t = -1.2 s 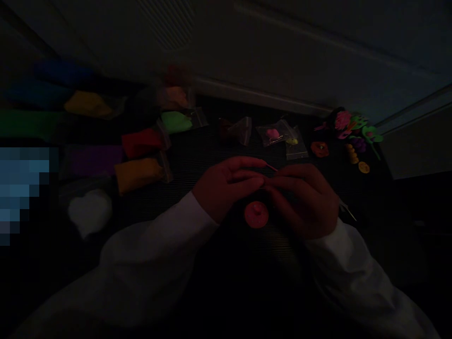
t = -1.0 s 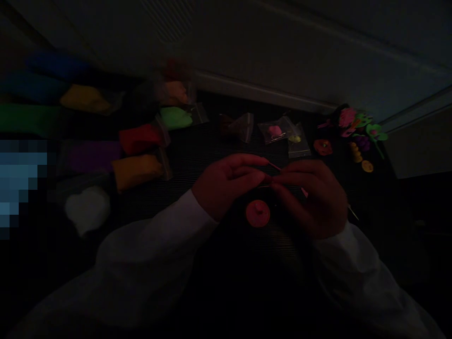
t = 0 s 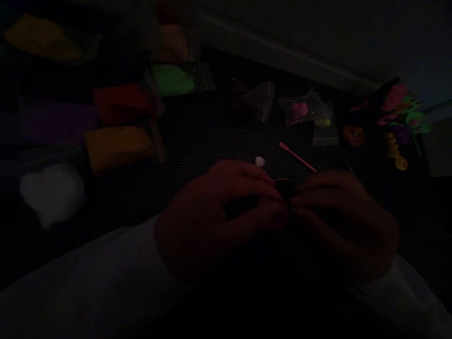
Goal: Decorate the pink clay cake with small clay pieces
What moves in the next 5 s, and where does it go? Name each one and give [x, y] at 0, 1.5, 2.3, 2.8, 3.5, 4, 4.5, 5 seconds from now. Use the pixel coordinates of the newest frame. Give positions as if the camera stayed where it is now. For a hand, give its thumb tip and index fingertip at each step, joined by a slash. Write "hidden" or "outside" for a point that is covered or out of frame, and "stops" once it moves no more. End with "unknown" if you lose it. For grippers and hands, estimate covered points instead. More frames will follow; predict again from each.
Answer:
left hand: [279, 210]/[281, 202] [263, 211]/[268, 207] [258, 216]/[266, 208] [258, 215]/[268, 209] [254, 210]/[269, 205] [255, 210]/[272, 209] [255, 207]/[270, 205] [251, 198]/[265, 199]
right hand: [296, 212]/[293, 203] [315, 203]/[308, 192] [314, 202]/[307, 189] [314, 202]/[309, 189] [301, 215]/[295, 199] [300, 215]/[293, 199] [300, 212]/[291, 201] [301, 211]/[293, 202]

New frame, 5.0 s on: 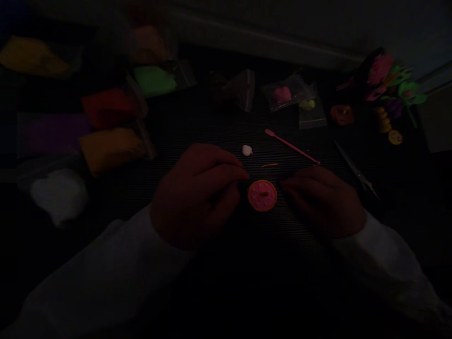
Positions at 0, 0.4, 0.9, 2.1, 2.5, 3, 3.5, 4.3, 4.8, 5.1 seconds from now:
left hand: [236, 182]/[250, 182] [236, 181]/[250, 182] [237, 184]/[250, 179] [260, 207]/[267, 151] [275, 221]/[262, 143] [266, 223]/[262, 141] [256, 211]/[268, 146] [258, 211]/[264, 142] stops
right hand: [291, 194]/[282, 186] [297, 192]/[297, 187] [302, 187]/[293, 176] [303, 183]/[295, 176] [300, 180]/[305, 178] [302, 174]/[302, 174] [310, 172]/[306, 175] [303, 179]/[309, 176] [313, 181]/[310, 178] [361, 174]/[344, 176]

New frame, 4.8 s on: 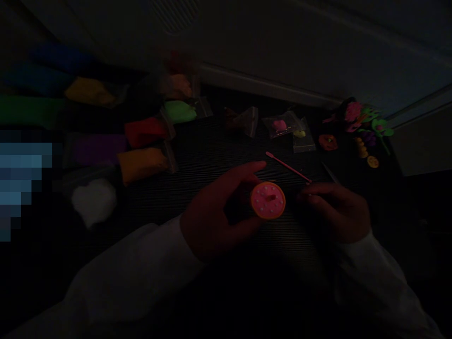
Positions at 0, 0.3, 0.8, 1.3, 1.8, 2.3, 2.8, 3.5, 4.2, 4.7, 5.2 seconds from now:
round pink clay cake with orange rim: [268, 201] [268, 200] [270, 203] [261, 207] [263, 213] stops
left hand: [260, 220]/[266, 167] [261, 220]/[268, 166] [264, 222]/[269, 170] [253, 214]/[269, 185] [286, 186]/[286, 167] [278, 181]/[279, 157] [281, 194]/[289, 154] [275, 193]/[285, 190] [281, 196]/[285, 191] [278, 196]/[285, 189] [276, 188]/[279, 184]
right hand: [305, 195]/[303, 193] [339, 191]/[328, 192] [309, 198]/[306, 192] [299, 181]/[292, 185] [298, 170]/[287, 174] [283, 202]/[265, 177] [285, 213]/[267, 186] [286, 208]/[271, 189] [284, 197]/[280, 192] [281, 194]/[279, 192] [294, 186]/[293, 185]

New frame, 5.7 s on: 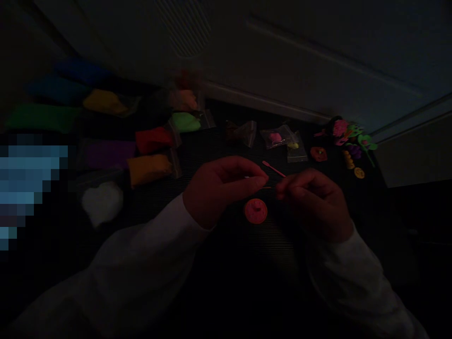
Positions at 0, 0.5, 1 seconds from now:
left hand: [267, 181]/[263, 176] [267, 185]/[263, 180] [255, 165]/[249, 165]
right hand: [292, 191]/[295, 192] [291, 188]/[294, 174] [306, 182]/[305, 179]

